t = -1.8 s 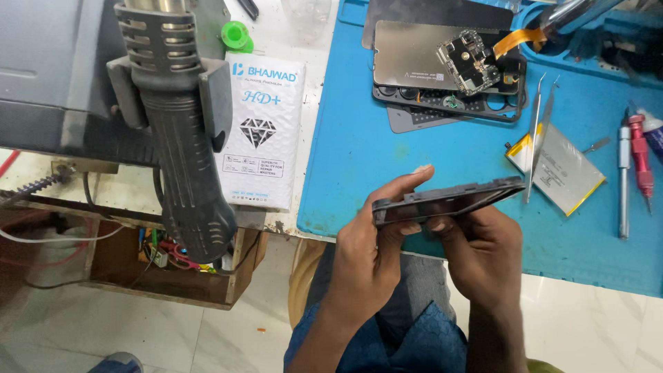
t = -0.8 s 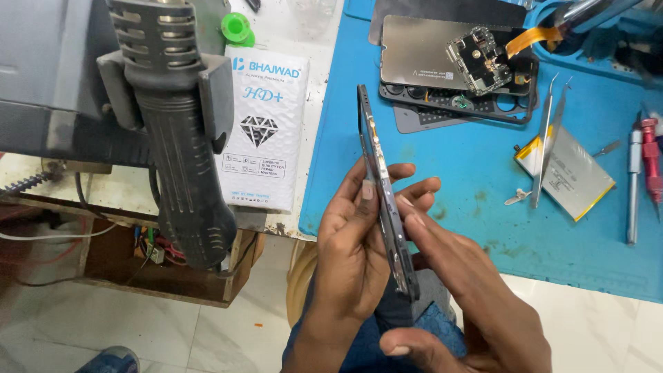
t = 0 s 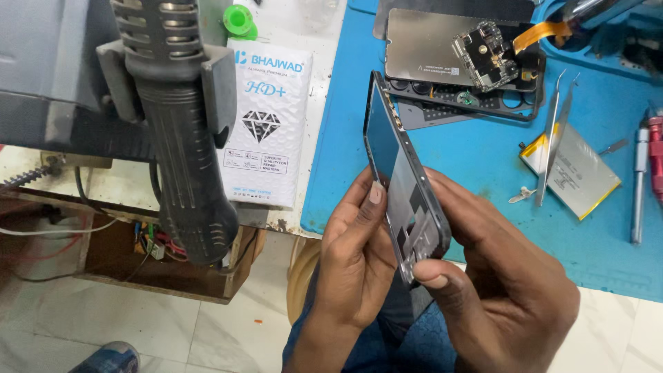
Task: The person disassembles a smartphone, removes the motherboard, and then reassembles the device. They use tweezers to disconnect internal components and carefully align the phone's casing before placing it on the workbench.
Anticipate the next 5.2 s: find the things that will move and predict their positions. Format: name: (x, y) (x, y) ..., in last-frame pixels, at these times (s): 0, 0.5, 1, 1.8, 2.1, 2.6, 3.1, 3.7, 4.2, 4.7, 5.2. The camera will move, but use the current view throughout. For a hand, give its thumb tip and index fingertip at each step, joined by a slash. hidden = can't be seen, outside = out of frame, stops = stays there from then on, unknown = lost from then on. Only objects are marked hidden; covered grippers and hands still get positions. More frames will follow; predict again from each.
black and silver smartphone midframe: (402, 181) (417, 177) (417, 173) (428, 187) (426, 194) (425, 194) (421, 193) (421, 195) (427, 190) (429, 187) (431, 183)
left hand: (370, 187)/(395, 156) (378, 188)/(398, 160) (384, 197)/(395, 166) (429, 223)/(346, 134) (440, 225)/(371, 183) (429, 219)/(375, 211) (421, 210)/(372, 208) (407, 202)/(372, 202) (411, 192)/(370, 185) (381, 191)/(353, 186) (378, 188)/(356, 170)
right hand: (414, 261)/(442, 180) (451, 240)/(468, 179) (458, 236)/(467, 188) (505, 201)/(495, 184) (445, 203)/(481, 186) (442, 193)/(486, 197) (448, 192)/(483, 198) (450, 186)/(481, 188) (437, 180)/(489, 166) (436, 185)/(491, 174) (444, 179)/(491, 166)

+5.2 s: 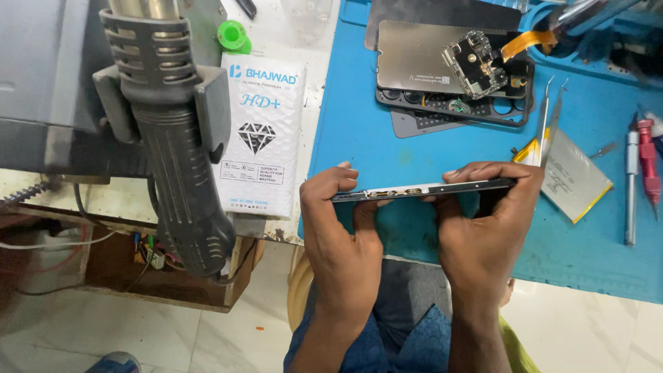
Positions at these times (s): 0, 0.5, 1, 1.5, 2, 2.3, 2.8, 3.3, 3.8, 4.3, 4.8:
black and silver smartphone midframe: (423, 191) (419, 186) (425, 191) (406, 228) (437, 216) (456, 224) (457, 230) (462, 249) (460, 237) (426, 196) (405, 190)
left hand: (371, 196)/(347, 181) (368, 196)/(343, 180) (366, 205)/(343, 181) (383, 245)/(289, 173) (399, 251)/(399, 211) (399, 242)/(412, 216) (392, 242)/(404, 224) (398, 236)/(396, 224) (401, 237)/(388, 210) (390, 233)/(383, 215) (402, 250)/(424, 204)
right hand: (436, 186)/(481, 174) (436, 186)/(478, 168) (439, 186)/(483, 180) (449, 240)/(481, 245) (415, 242)/(428, 181) (425, 236)/(434, 222) (423, 234)/(425, 227) (424, 245)/(424, 231) (418, 234)/(420, 222) (417, 232)/(437, 200) (413, 281)/(450, 226)

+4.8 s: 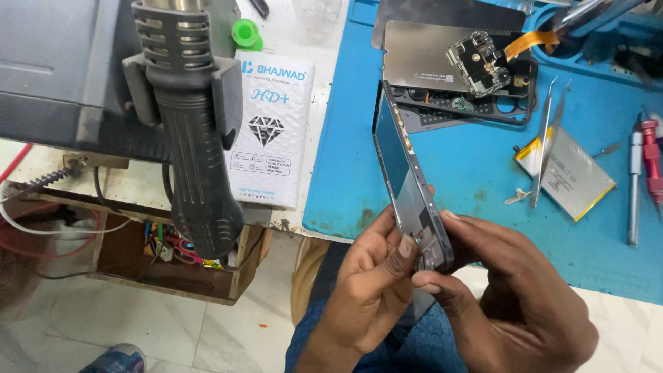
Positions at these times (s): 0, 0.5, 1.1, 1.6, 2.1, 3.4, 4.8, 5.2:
black and silver smartphone midframe: (410, 181) (423, 176) (430, 215) (430, 219) (433, 219) (431, 203) (427, 214) (421, 210)
left hand: (406, 238)/(429, 197) (413, 238)/(428, 199) (408, 217)/(336, 123) (400, 212)/(373, 199) (381, 217)/(374, 198) (364, 196)/(374, 171) (389, 209)/(381, 190) (386, 206)/(374, 189)
right hand: (417, 266)/(453, 214) (440, 241)/(481, 191) (509, 228)/(512, 222) (464, 214)/(476, 221) (469, 222)/(477, 209) (471, 217)/(476, 194) (457, 216)/(461, 204) (458, 218)/(467, 209)

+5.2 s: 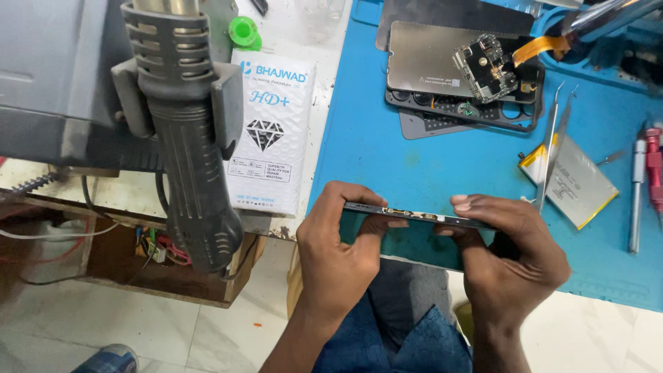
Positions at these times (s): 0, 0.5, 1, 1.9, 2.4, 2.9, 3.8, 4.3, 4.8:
black and silver smartphone midframe: (423, 216) (448, 236) (484, 252) (495, 247) (492, 218) (497, 208) (427, 187) (440, 207) (446, 198)
left hand: (387, 210)/(375, 193) (429, 257)/(425, 215) (426, 229)/(437, 229) (443, 224)/(462, 214) (416, 210)/(431, 192) (402, 225)/(430, 175) (428, 228)/(349, 111) (417, 213)/(386, 142) (403, 207)/(379, 140)
right hand: (460, 224)/(470, 216) (438, 244)/(435, 222) (453, 235)/(453, 230) (460, 230)/(461, 216) (444, 218)/(439, 206) (438, 223)/(440, 199) (438, 244)/(486, 203) (453, 256)/(549, 185) (473, 224)/(522, 202)

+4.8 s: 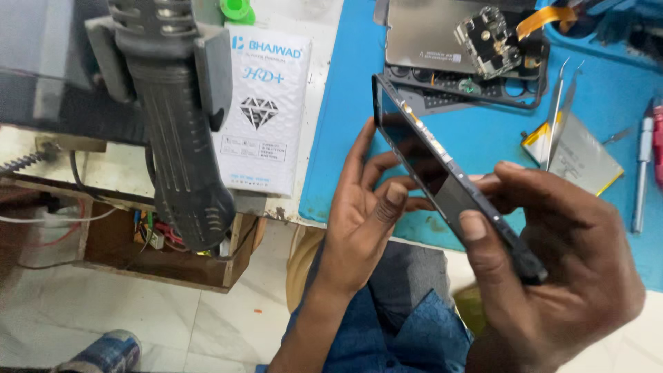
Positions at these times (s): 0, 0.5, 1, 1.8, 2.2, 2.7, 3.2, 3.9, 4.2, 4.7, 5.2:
black and silver smartphone midframe: (443, 174) (383, 180) (367, 177) (371, 179) (358, 193) (368, 183) (492, 147) outside outside outside (478, 18)
left hand: (399, 185)/(375, 118) (307, 197)/(354, 104) (258, 181)/(370, 108) (263, 174)/(365, 116) (255, 170)/(321, 93) (295, 197)/(330, 103) (415, 195)/(364, 124) (537, 132)/(554, 93) (563, 104)/(597, 28) (488, 104)/(473, 30) (436, 93)/(429, 45)
right hand: (472, 199)/(524, 175) (396, 263)/(405, 235) (379, 275)/(397, 223) (383, 279)/(399, 227) (375, 306)/(404, 228) (417, 269)/(440, 219) (585, 162)/(561, 163) outside/(605, 7) outside (575, 79)/outside (519, 93)/(522, 21)

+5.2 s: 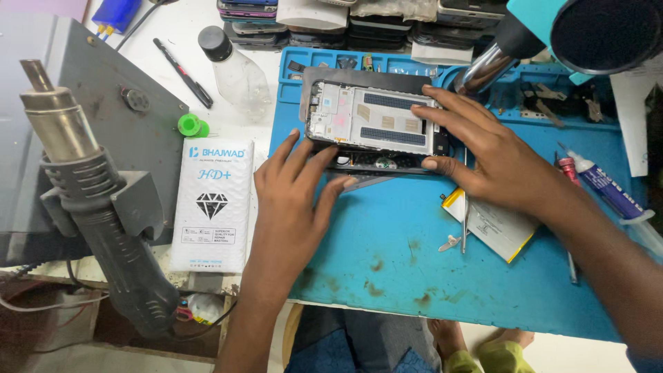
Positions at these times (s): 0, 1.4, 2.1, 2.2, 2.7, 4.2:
black and silver smartphone midframe: (375, 117) (392, 137) stops
left hand: (345, 182)/(332, 147) (340, 186)/(303, 141) (339, 187)/(298, 141) stops
right hand: (427, 169)/(417, 112) (441, 287)/(445, 269) (429, 303)/(430, 300) (430, 309)/(439, 305) (436, 309)/(446, 308) (479, 318)/(484, 349)

